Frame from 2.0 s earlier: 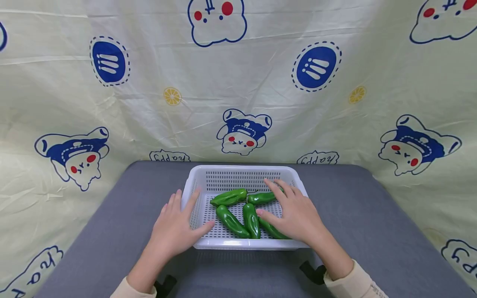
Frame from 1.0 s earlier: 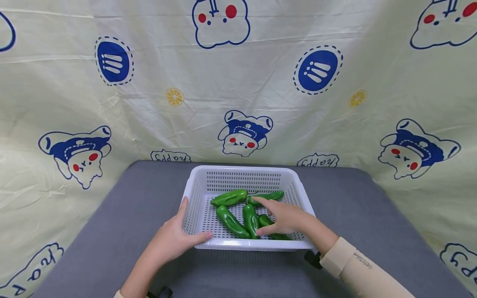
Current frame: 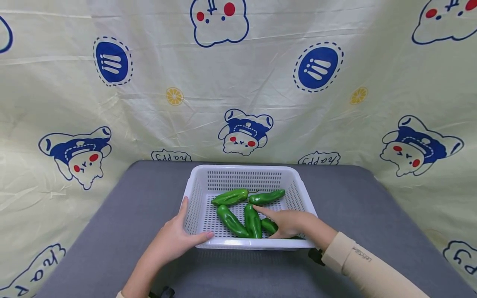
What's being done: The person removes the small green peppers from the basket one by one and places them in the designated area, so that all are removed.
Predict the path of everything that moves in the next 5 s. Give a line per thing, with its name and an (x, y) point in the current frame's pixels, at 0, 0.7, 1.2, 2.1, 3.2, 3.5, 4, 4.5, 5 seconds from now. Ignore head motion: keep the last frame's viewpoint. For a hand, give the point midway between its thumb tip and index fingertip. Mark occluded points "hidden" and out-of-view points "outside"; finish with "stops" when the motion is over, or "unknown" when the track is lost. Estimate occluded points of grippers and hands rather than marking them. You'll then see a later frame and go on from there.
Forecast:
small green pepper: (273, 228) (278, 223) (281, 217) (345, 201) (341, 229) (343, 230) (342, 220) stops
right hand: (266, 222) (265, 214) (271, 212) (333, 188) (330, 217) (332, 212) (322, 178) (272, 178) (254, 191)

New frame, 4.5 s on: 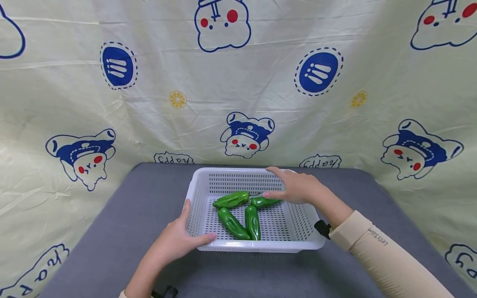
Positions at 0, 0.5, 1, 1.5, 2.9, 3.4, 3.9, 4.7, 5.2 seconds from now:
small green pepper: (265, 202) (265, 202) (265, 202) hidden hidden (262, 205) (274, 187) (276, 179) (318, 183)
right hand: (273, 180) (256, 193) (257, 195) (261, 193) (264, 198) (268, 191) (269, 191) (275, 185) (317, 185)

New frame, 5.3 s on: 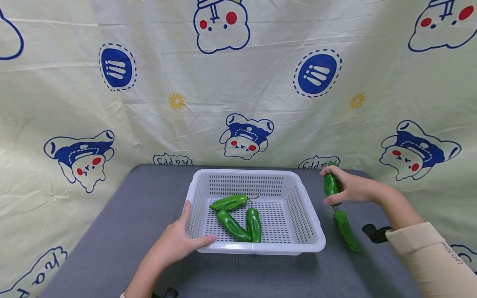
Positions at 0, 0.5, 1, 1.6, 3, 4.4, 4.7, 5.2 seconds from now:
small green pepper: (332, 187) (354, 221) (347, 226) (350, 218) stops
right hand: (328, 188) (349, 220) (341, 222) (328, 183) (272, 223) (264, 221) (266, 214) (256, 211)

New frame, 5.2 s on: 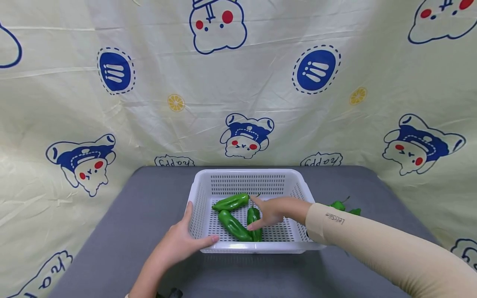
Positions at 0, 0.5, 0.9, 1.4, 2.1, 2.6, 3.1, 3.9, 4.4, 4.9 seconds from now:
small green pepper: (254, 223) (252, 225) (248, 224) (247, 223) (251, 208) (269, 198) (299, 193) (346, 203) (340, 217) (334, 236)
right hand: (258, 210) (252, 217) (245, 216) (245, 219) (250, 204) (266, 194) (296, 186) (340, 195) (337, 209) (333, 203)

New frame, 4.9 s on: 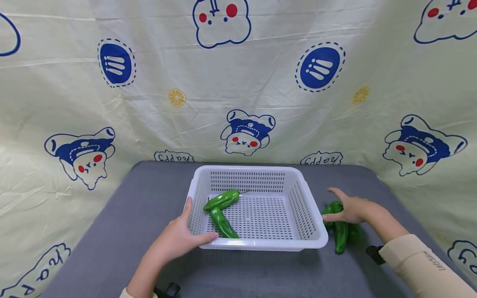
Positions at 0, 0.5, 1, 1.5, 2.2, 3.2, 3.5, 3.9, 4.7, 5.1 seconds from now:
small light green pepper: (223, 199) (223, 199) (223, 199) (223, 199) (223, 199) (219, 200) (218, 204) (219, 206) (221, 209) (222, 211)
right hand: (332, 202) (322, 179) (283, 171) (246, 183) (232, 197) (225, 198) (226, 193) (229, 199) (223, 208) (224, 214)

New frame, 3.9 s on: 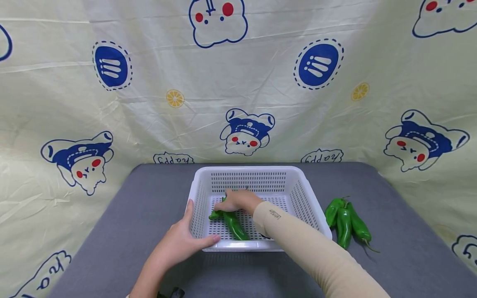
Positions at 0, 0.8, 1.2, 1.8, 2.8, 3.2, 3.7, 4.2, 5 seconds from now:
small light green pepper: (220, 208) (222, 210) (223, 213) (236, 207) (251, 189) (285, 186) (333, 187) (335, 205) (327, 204)
right hand: (230, 200) (224, 209) (225, 215) (236, 210) (249, 188) (282, 184) (331, 185) (333, 204) (316, 166)

